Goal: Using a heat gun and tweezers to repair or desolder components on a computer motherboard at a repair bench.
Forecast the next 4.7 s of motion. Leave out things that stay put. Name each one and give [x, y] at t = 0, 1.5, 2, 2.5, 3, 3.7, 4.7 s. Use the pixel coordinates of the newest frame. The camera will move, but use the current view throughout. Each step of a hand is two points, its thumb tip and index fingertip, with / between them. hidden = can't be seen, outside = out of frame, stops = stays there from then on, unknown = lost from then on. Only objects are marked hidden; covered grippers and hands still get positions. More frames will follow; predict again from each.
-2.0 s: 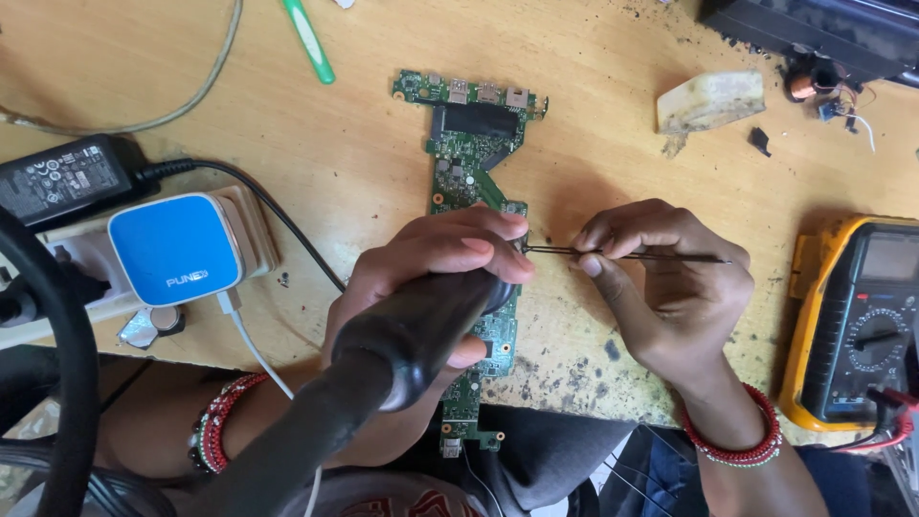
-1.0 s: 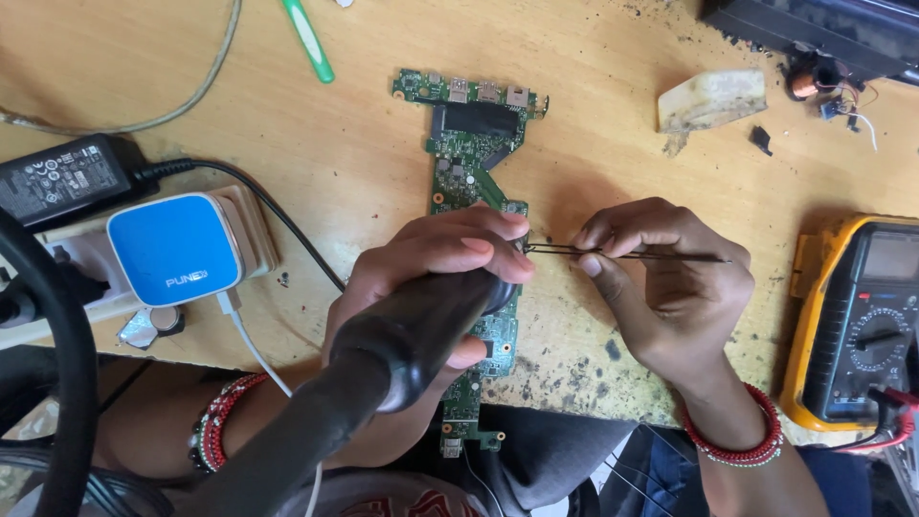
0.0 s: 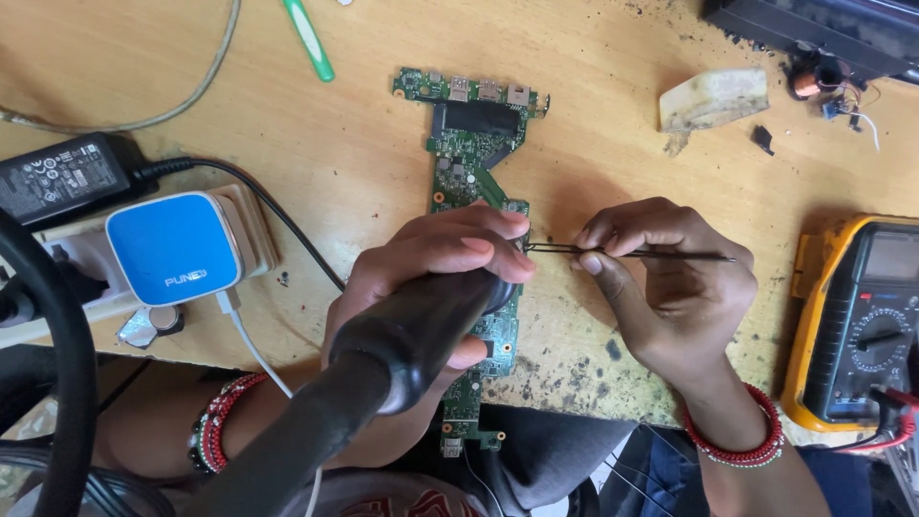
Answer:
right hand: [583, 254]/[608, 248] [600, 243]/[626, 240] [605, 239]/[628, 237] [585, 247]/[615, 245] [577, 249]/[606, 250] [572, 252]/[604, 250] [568, 255]/[603, 253]

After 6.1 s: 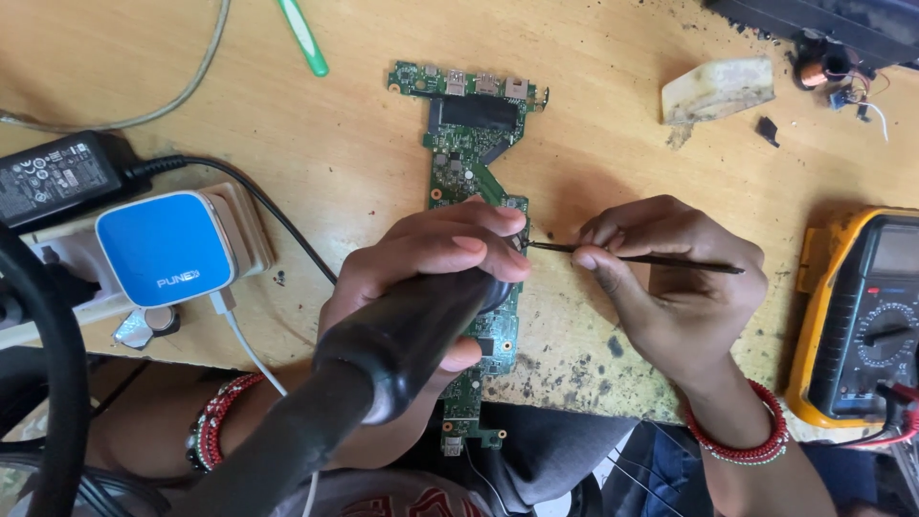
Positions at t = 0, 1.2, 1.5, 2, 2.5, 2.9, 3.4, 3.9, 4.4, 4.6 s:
black tweezers: [635, 257] [655, 240] [648, 234] [644, 247] [634, 253] [634, 254] [633, 253] [632, 251] [634, 250] [639, 251]
right hand: [573, 254]/[610, 254] [593, 237]/[614, 226] [596, 226]/[609, 216] [597, 242]/[617, 239] [586, 248]/[601, 247] [584, 248]/[601, 248] [582, 247]/[598, 247] [585, 248]/[599, 247] [589, 243]/[601, 245] [591, 241]/[609, 243]

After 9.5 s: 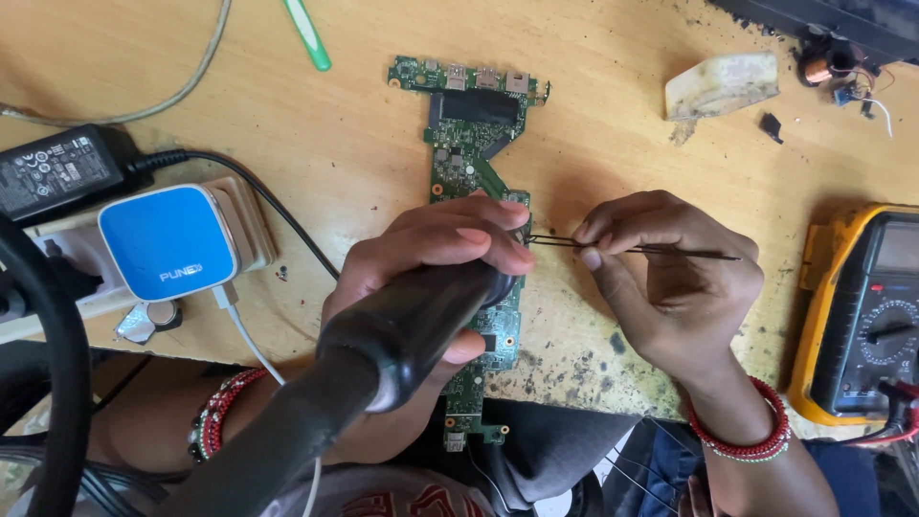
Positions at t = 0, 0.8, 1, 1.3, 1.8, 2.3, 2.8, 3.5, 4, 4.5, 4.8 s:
black hot air gun: [406, 320] [405, 321] [403, 322] [391, 324] [386, 326] [394, 324] [375, 333] [393, 326] [395, 324] [391, 320] [401, 316]

